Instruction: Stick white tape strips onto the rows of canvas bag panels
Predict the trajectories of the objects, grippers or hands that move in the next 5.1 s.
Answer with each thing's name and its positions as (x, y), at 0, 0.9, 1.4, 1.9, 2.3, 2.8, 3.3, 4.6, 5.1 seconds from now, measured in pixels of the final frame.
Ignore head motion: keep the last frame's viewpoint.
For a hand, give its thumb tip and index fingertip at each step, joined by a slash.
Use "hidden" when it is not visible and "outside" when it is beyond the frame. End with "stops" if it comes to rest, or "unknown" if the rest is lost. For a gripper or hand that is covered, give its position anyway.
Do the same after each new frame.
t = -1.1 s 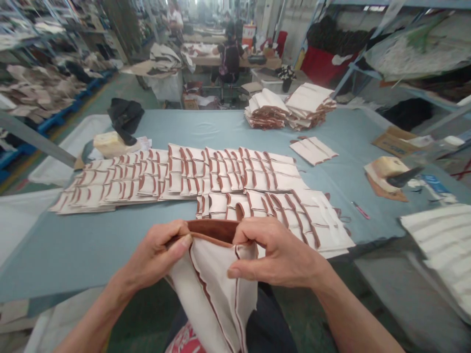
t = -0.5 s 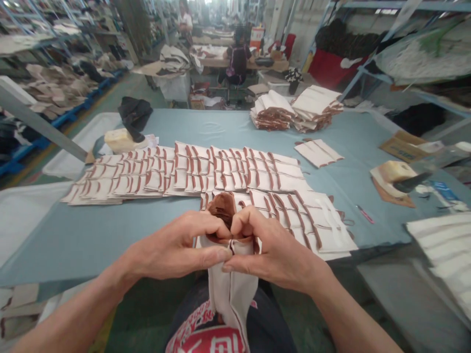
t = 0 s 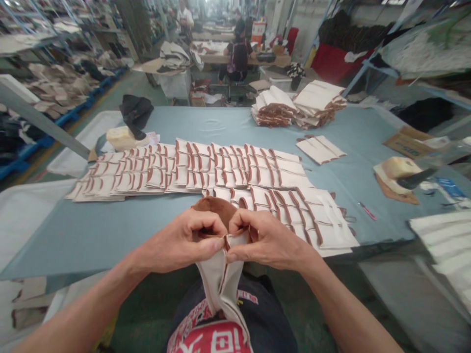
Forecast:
cream canvas bag with brown trim: (219, 263) (232, 278) (227, 273) (227, 272) (221, 267) (218, 274) (214, 274) hidden hidden
white tape strip: hidden hidden hidden hidden hidden hidden hidden (343, 203) (332, 195)
left hand: (223, 243)/(220, 252) (223, 238)/(219, 253) (217, 244)/(224, 249) (216, 244)/(228, 248) (217, 245)/(218, 254) (228, 242)/(210, 253) (225, 230)/(204, 251) unknown
right hand: (220, 260)/(236, 243) (235, 243)/(236, 245) (233, 243)/(233, 247) (229, 248)/(232, 248) (234, 248)/(234, 253) (221, 250)/(236, 250) (219, 250)/(233, 247) (348, 215)/(346, 220) (324, 199)/(327, 199)

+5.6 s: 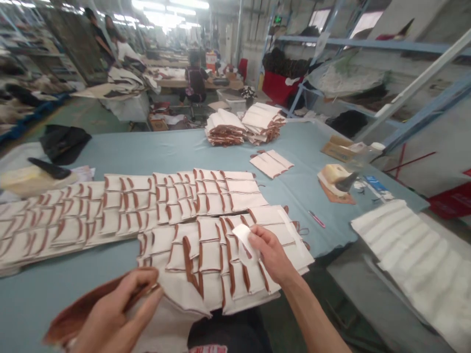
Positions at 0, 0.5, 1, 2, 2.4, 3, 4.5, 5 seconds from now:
cream canvas bag with brown trim: (140, 312) outside outside outside outside outside (68, 352) outside
white tape strip: (242, 235) (105, 330) (61, 352) (70, 329) (82, 331) (72, 336) outside outside
left hand: (159, 292)/(156, 290) (89, 311)/(92, 328) outside (58, 337)/outside (62, 330)/outside (62, 324)/outside (69, 349)/(78, 352) outside
right hand: (249, 234)/(248, 242) (96, 321)/(119, 325) outside (83, 320)/(80, 339) (79, 331)/(90, 344) (80, 325)/(83, 347) (81, 338)/(92, 352) outside

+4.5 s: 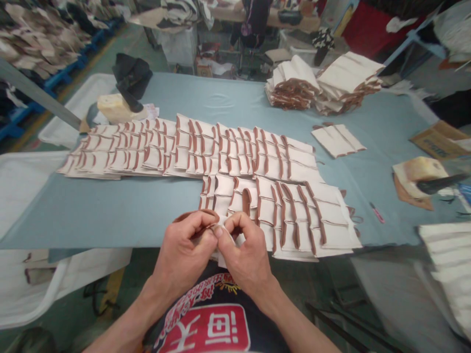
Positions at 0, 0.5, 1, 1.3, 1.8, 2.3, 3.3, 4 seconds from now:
cream canvas bag with brown trim: (212, 233) (209, 246) (224, 287) (219, 306) (218, 320) (228, 333) (230, 312) (224, 303)
white tape strip: (219, 238) (216, 250) (202, 279) (191, 295) (195, 307) (210, 314) (229, 327) (218, 322)
left hand: (213, 231)/(218, 236) (208, 232)/(215, 242) (205, 250)/(200, 262) (199, 263)/(191, 277) (204, 276)/(200, 289) (221, 278)/(208, 291) (216, 286)/(226, 296) (207, 283)/(213, 294)
right hand: (219, 228)/(228, 239) (215, 232)/(226, 243) (218, 245)/(216, 238) (205, 257)/(197, 259) (218, 260)/(219, 281) (234, 264)/(230, 275) (232, 292)/(246, 295) (233, 282)/(230, 290)

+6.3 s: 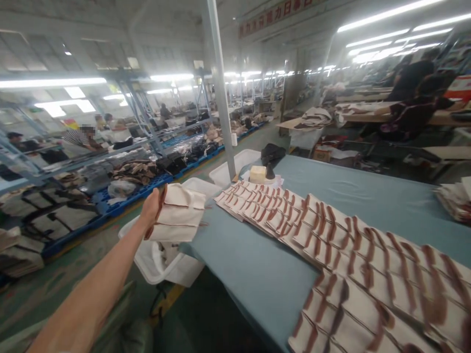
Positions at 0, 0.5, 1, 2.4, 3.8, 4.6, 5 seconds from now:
cream canvas bag with brown trim: (308, 314) (308, 314) hidden outside outside outside outside

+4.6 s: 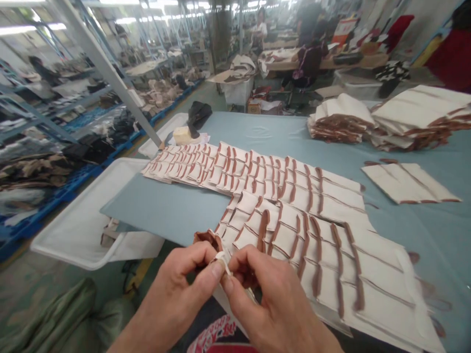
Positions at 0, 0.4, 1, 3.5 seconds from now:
cream canvas bag with brown trim: (224, 279) (214, 291) (216, 296) hidden
left hand: (223, 260)/(214, 289) (212, 261)/(210, 291) (218, 281)/(215, 310) unknown
right hand: (226, 273)/(231, 286) (221, 288)/(231, 303) (224, 310)/(237, 327) (446, 290)/(446, 289)

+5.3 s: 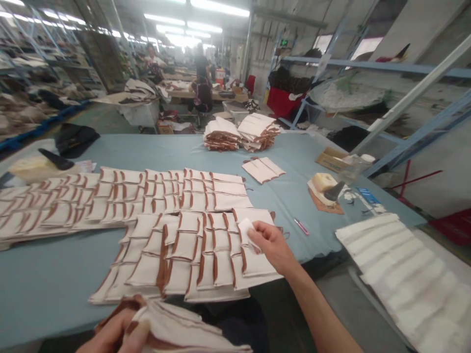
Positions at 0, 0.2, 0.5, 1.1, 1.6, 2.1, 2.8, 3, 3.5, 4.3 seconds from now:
white tape strip: (247, 231) (188, 290) (74, 344) outside outside (84, 350) outside outside outside outside
right hand: (246, 229)/(249, 239) (182, 272)/(196, 287) (59, 339)/outside (45, 351)/outside outside (63, 350)/outside (109, 343)/outside outside outside outside

